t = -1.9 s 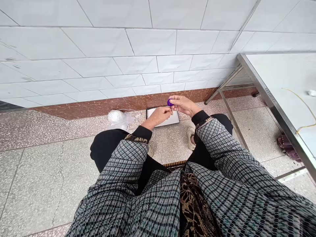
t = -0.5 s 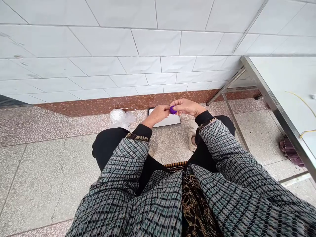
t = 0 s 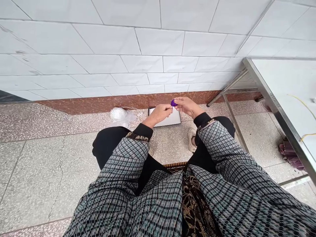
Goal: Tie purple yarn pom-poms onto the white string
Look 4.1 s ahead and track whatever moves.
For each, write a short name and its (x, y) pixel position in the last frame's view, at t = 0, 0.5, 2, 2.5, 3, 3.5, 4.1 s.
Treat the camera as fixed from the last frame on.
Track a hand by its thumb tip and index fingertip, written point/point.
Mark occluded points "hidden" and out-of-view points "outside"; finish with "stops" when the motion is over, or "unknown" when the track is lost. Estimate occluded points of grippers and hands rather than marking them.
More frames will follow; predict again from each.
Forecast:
small purple yarn ball: (174, 103) (175, 115) (171, 103) (172, 99) (172, 114) (170, 105) (173, 114)
right hand: (173, 102)/(174, 101) (174, 117)/(173, 115) (167, 101)/(170, 99) (169, 98)/(172, 98) (170, 116)/(170, 113) (168, 104)/(169, 102) (172, 117)/(172, 115)

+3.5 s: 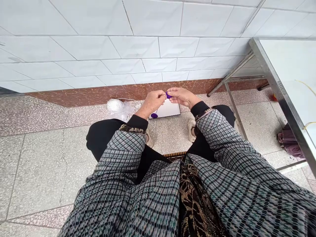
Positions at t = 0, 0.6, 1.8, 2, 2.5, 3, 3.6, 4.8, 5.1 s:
small purple yarn ball: (168, 95) (171, 105) (170, 97) (170, 93) (171, 99) (172, 104) (171, 92) (172, 104) (169, 96)
left hand: (164, 97)/(165, 100) (165, 103)/(165, 106) stops
right hand: (166, 93)/(167, 92) (170, 108)/(170, 106) (165, 96)/(169, 94) (168, 91)/(171, 90) (168, 100)/(170, 98) (170, 106)/(169, 104) (167, 89)/(171, 88) (170, 107)/(171, 104) (166, 95)/(168, 94)

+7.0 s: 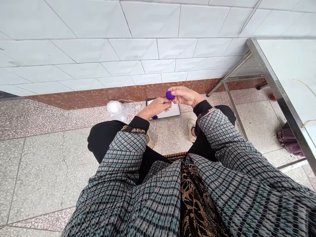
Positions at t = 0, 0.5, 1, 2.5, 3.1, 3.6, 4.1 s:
small purple yarn ball: (170, 95) (171, 100) (170, 93) (171, 91) (172, 99) (169, 97) (173, 102)
left hand: (169, 106)/(169, 109) (167, 105)/(167, 108) (168, 105)/(169, 109) (169, 105)/(169, 109) (168, 101)/(167, 105) (166, 100)/(166, 104) (168, 98)/(166, 103)
right hand: (166, 94)/(168, 93) (170, 101)/(167, 98) (169, 92)/(169, 90) (170, 89)/(171, 89) (170, 102)/(171, 99) (166, 95)/(168, 94) (171, 103)/(172, 102)

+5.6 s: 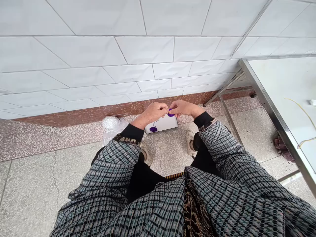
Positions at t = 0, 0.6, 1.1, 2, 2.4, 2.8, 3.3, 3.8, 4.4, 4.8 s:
small purple yarn ball: (171, 113) (170, 101) (170, 99) (173, 97) (170, 112) (174, 95) (172, 111) (170, 102) (171, 99) (170, 111)
right hand: (169, 114)/(171, 113) (166, 100)/(169, 100) (166, 98)/(170, 98) (168, 95)/(172, 95) (168, 113)/(169, 110) (171, 90)/(172, 90) (171, 113)/(169, 109) (167, 101)/(169, 98) (168, 99)/(171, 97) (168, 113)/(169, 110)

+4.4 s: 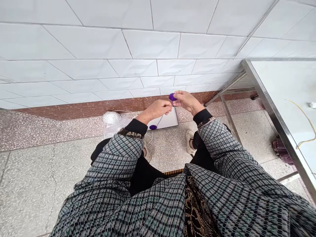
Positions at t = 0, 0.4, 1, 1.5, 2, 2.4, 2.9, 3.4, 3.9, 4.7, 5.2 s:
small purple yarn ball: (173, 97) (172, 108) (180, 90) (172, 110) (175, 96) (172, 109) (173, 97) (173, 105) (172, 105) (173, 96) (172, 106)
right hand: (170, 96)/(174, 95) (170, 110)/(170, 107) (175, 85)/(176, 86) (170, 113)/(170, 109) (171, 92)/(174, 92) (169, 111)/(170, 108) (170, 95)/(173, 95) (171, 106)/(172, 103) (170, 107)/(170, 103) (170, 95)/(172, 93) (169, 107)/(171, 104)

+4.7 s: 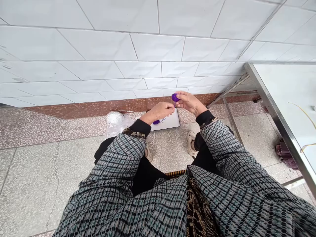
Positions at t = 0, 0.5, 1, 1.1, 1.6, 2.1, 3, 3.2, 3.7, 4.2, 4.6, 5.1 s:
small purple yarn ball: (175, 97) (175, 107) (174, 101) (173, 104) (176, 96) (176, 112) (175, 101) (176, 96) (176, 112) (175, 100) (176, 111) (175, 96)
right hand: (173, 97)/(175, 95) (171, 108)/(174, 105) (171, 100)/(174, 98) (171, 103)/(173, 100) (174, 95)/(176, 95) (175, 115)/(174, 110) (173, 101)/(175, 99) (173, 93)/(176, 93) (174, 114)/(174, 110) (171, 97)/(175, 95) (174, 114)/(175, 109) (172, 93)/(175, 92)

